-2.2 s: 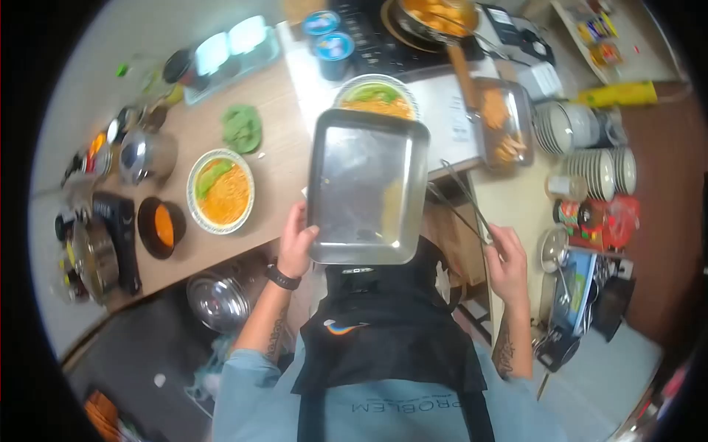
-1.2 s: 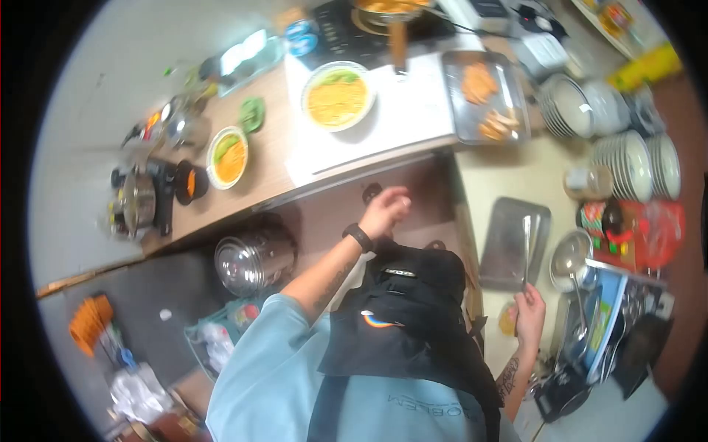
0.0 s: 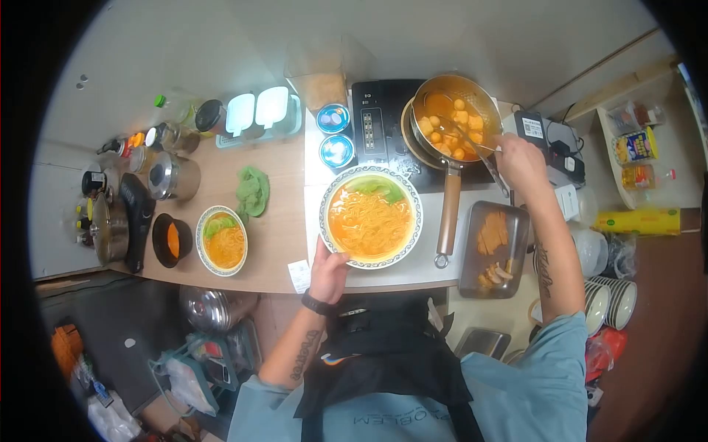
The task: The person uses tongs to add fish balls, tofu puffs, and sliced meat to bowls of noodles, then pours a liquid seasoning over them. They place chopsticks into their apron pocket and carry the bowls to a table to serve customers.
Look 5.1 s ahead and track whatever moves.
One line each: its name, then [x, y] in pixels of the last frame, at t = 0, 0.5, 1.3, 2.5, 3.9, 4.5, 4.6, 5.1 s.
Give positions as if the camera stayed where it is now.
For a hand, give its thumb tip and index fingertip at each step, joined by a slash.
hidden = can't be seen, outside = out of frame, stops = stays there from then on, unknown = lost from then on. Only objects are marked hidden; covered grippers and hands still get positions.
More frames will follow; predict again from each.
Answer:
metal tongs: [473, 139] [428, 178] [473, 142] [492, 117] [417, 200] [474, 132] [480, 124] [471, 136]
patterned bowl of noodles: [371, 217] [394, 192] [391, 187] [391, 180] [389, 177] stops
fish ball: hidden [384, 169] [368, 170] [366, 162] [364, 159] stops
left hand: [347, 254]/[336, 221] [372, 231]/[359, 199] [370, 225]/[356, 195] [369, 218]/[354, 188] [370, 214]/[353, 185] stops
right hand: [504, 152]/[499, 139] [481, 193]/[473, 179] [511, 161]/[505, 155] [529, 136]/[524, 127] [471, 212]/[461, 201] [515, 146]/[509, 139] [518, 144]/[513, 136] [516, 150]/[509, 141]

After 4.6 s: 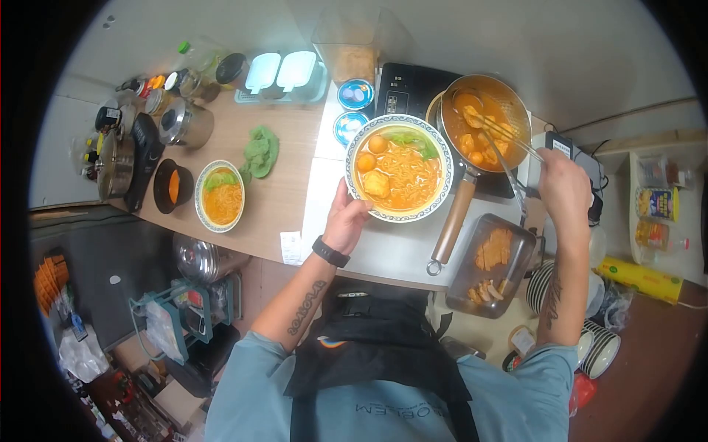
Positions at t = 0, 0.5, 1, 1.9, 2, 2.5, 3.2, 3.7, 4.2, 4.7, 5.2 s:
metal tongs: [509, 136] [496, 146] [454, 202] [507, 165] [485, 177] [534, 140] [530, 150] [477, 175] [450, 227] [512, 286] [478, 322]
patterned bowl of noodles: [398, 168] [400, 166] [398, 160] [398, 157] [397, 156] [397, 159] [395, 158] [386, 168] [370, 190] [343, 205] [331, 234]
fish ball: [377, 144] [379, 141] [376, 137] [376, 133] [375, 132] [375, 134] [373, 134] [364, 143] [350, 163] [324, 174] [319, 204]
fish ball: [365, 162] [367, 159] [365, 154] [364, 150] [365, 149] [364, 151] [361, 151] [352, 161] [337, 179] [310, 189] [306, 214]
tofu puff: [376, 183] [377, 181] [375, 176] [374, 171] [373, 171] [373, 173] [371, 173] [361, 182] [345, 203] [316, 213] [307, 236]
tofu puff: hidden [459, 128] [398, 190] [397, 188] [397, 188] [395, 190] [393, 190] [384, 199] [367, 221] [334, 235] [319, 257]
tofu puff: hidden hidden hidden [461, 139] [432, 158] [418, 178] [416, 177] [407, 189] [391, 211] [359, 229] [341, 256]
tofu puff: hidden hidden hidden hidden hidden hidden [491, 120] [418, 166] [402, 189] [374, 209] [356, 242]
left hand: [370, 203]/[360, 168] [370, 201]/[360, 166] [369, 194]/[359, 162] [369, 191]/[358, 159] [370, 191]/[359, 158] [367, 193]/[359, 160] [366, 192]/[357, 159] [356, 204]/[348, 170] [335, 224]/[335, 190] [301, 233]/[310, 202] [293, 251]/[305, 221]
right hand: [544, 168]/[541, 157] [540, 173]/[535, 162] [510, 223]/[500, 211] [556, 196]/[549, 181] [540, 206]/[532, 191] [573, 165]/[571, 151] [568, 184]/[564, 174] [528, 209]/[521, 192] [499, 269]/[497, 252] [495, 340]/[510, 323] [456, 369]/[470, 355]

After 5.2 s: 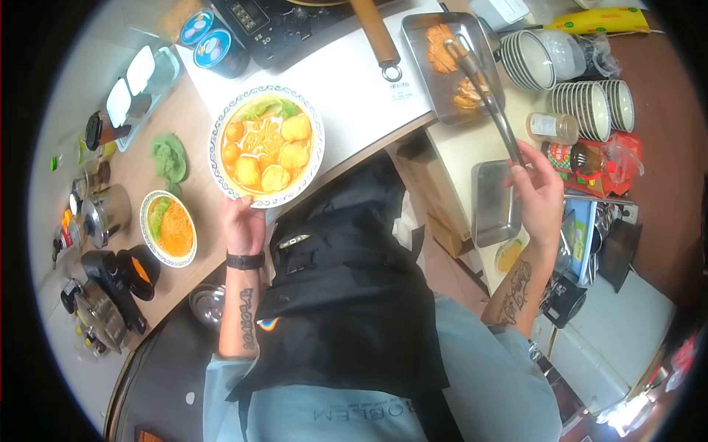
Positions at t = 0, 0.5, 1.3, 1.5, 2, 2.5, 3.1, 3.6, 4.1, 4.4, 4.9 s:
metal tongs: [489, 99] [493, 98] [512, 46] [514, 50] [523, 74] [530, 96] [498, 107] [312, 98] [328, 99] [411, 64] [513, 108]
patterned bowl of noodles: [267, 146] [282, 137] [287, 123] stops
fish ball: [233, 131] [242, 125] [255, 116] stops
fish ball: [230, 152] [240, 145] [254, 135] stops
tofu puff: [248, 170] [264, 159] [272, 149] stops
tofu puff: [275, 178] [289, 166] [300, 151] stops
tofu puff: [293, 156] [307, 146] [316, 128] stops
tofu puff: [295, 128] [306, 121] [313, 104] stops
sliced meat pieces: hidden hidden hidden hidden hidden [465, 101] [430, 106] [295, 125] stops
left hand: [245, 195]/[238, 162] [267, 183]/[254, 152] [335, 215]/[331, 203] [321, 215]/[295, 203] [301, 226]/[278, 219] [435, 132]/[422, 122] [370, 175]/[365, 168] [333, 204]/[328, 196] [319, 210]/[313, 204] [325, 206]/[319, 200] [336, 203]/[329, 197]
right hand: [513, 167]/[514, 143] [513, 156]/[514, 132] [546, 100]/[538, 82] [546, 99]/[539, 81] [548, 110]/[541, 95] [561, 105]/[557, 95] [546, 119]/[540, 105] [377, 67]/[342, 59] [378, 67]/[369, 61] [506, 57]/[485, 35] [541, 121]/[539, 111]

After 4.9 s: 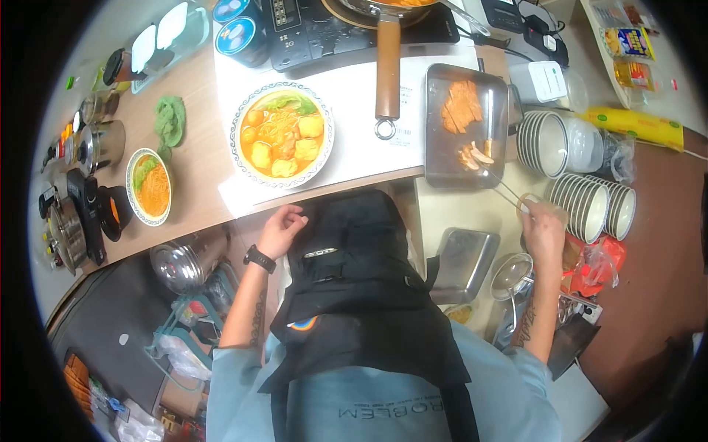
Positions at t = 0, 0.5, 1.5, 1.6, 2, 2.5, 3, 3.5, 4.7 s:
metal tongs: [504, 191] [392, 104] [273, 84] [368, 76] [519, 179] [516, 156] [264, 109] [536, 160] [265, 92]
sliced meat pieces: [468, 158] [339, 119] [283, 139] stops
sliced meat pieces: hidden hidden hidden hidden [477, 154] [470, 128] [273, 132] stops
left hand: [304, 221]/[301, 213] [299, 224]/[297, 218] [267, 236]/[265, 230] [271, 233]/[270, 228] [287, 227]/[284, 223] [297, 231]/[293, 227] [275, 248]/[274, 245] [274, 245]/[273, 241] [270, 259]/[270, 257]
right hand: [527, 213]/[529, 203] [509, 96]/[491, 75] [313, 10]/[303, 9] [476, 27]/[449, 4] [548, 203]/[548, 195] [573, 192]/[572, 178] [313, 72]/[296, 64] [570, 190]/[570, 173] [335, 54]/[307, 41]

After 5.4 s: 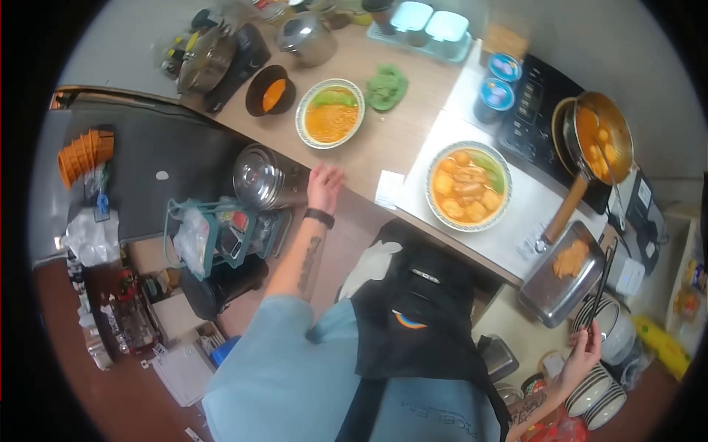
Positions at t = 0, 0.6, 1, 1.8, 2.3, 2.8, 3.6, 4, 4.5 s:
metal tongs: [603, 282] [507, 155] [409, 112] [574, 146] [556, 147] [651, 174] [637, 161] [592, 130] [628, 167]
patterned bowl of noodles: [330, 113] [330, 115] [368, 114] [506, 123] [530, 132] [542, 126] [550, 128] [554, 134] [554, 134]
tofu puff: hidden hidden hidden hidden hidden hidden [616, 129] [556, 102] [540, 111]
left hand: [332, 168]/[328, 162] [321, 149]/[314, 130] [342, 153]/[337, 127] [467, 155]/[459, 113] [492, 159]/[484, 116] [509, 152]/[502, 112] [522, 151]/[510, 113] [525, 157]/[516, 119] [524, 157]/[517, 120]
right hand: [584, 332]/[593, 319] [541, 209]/[541, 189] [464, 119]/[463, 117] [625, 186]/[624, 174] [611, 189]/[609, 176] [677, 212]/[678, 201] [660, 201]/[658, 197] [625, 167]/[623, 157] [657, 188]/[654, 187]

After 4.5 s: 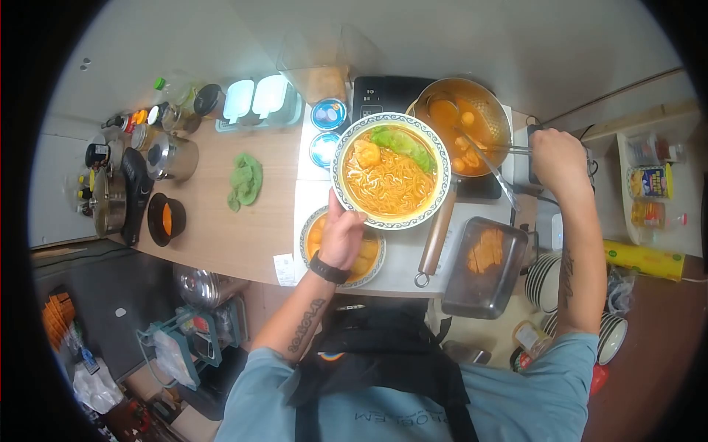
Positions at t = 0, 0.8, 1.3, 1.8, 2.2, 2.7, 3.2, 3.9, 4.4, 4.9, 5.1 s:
metal tongs: [500, 148] [410, 173] [468, 167] [503, 160] [496, 156] [479, 186] [507, 151] [448, 199] [446, 204] [451, 190] [445, 201]
patterned bowl of noodles: [391, 170] [386, 168] [383, 168] [386, 172] [385, 168] [385, 165] [384, 165] [380, 163] stops
metal ladle: [482, 158] [482, 158] [482, 158] [491, 134] [487, 143] stops
tofu puff: [367, 154] [361, 152] [358, 152] [362, 155] [361, 152] [360, 149] [359, 148] [355, 147] stops
tofu puff: hidden hidden hidden hidden [450, 137] [376, 188] [374, 185] [370, 182] stops
tofu puff: hidden hidden hidden hidden hidden hidden [467, 145] [393, 186] [391, 181] [394, 183] [390, 190]
left hand: [362, 215]/[350, 175] [361, 213]/[342, 174] [358, 214]/[343, 173] [360, 216]/[346, 175] [359, 212]/[342, 172] [360, 210]/[345, 169] [359, 209]/[342, 168] [357, 207]/[339, 167] stops
right hand: [546, 153]/[543, 153] [473, 185]/[470, 174] [507, 192]/[503, 177] [537, 170]/[539, 170] [548, 191]/[547, 183] [522, 214]/[519, 198] [555, 173]/[555, 171] [505, 220]/[501, 208] [503, 227]/[498, 213] [508, 214]/[506, 204] [501, 218]/[498, 207]

